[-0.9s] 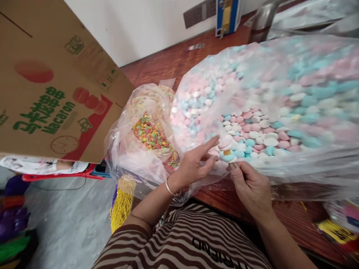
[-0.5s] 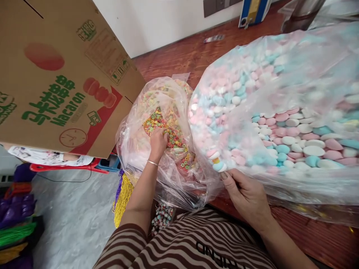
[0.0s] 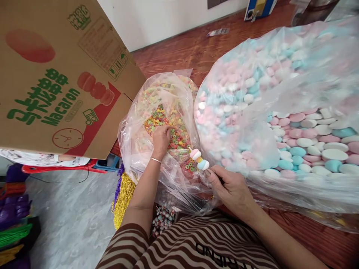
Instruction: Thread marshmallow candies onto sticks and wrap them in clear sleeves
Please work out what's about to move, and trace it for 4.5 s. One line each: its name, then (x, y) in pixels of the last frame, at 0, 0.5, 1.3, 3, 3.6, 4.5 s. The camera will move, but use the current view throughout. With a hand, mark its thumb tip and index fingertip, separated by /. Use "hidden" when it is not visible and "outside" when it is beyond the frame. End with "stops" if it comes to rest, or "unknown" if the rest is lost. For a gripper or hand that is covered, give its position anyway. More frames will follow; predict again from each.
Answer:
stick threaded with marshmallows: (200, 160) (201, 160) (204, 158) (299, 173) (358, 179) (344, 176)
small orange cereal ring: hidden (170, 129) (194, 149) hidden (353, 157) (340, 155)
left hand: (169, 130)/(172, 128) (172, 131)/(175, 128) (194, 148)/(190, 142) unknown
right hand: (209, 173)/(213, 185) (209, 173)/(213, 184) (211, 171)/(216, 184) (309, 191)/(293, 195) outside/(348, 213) (357, 198)/(326, 200)

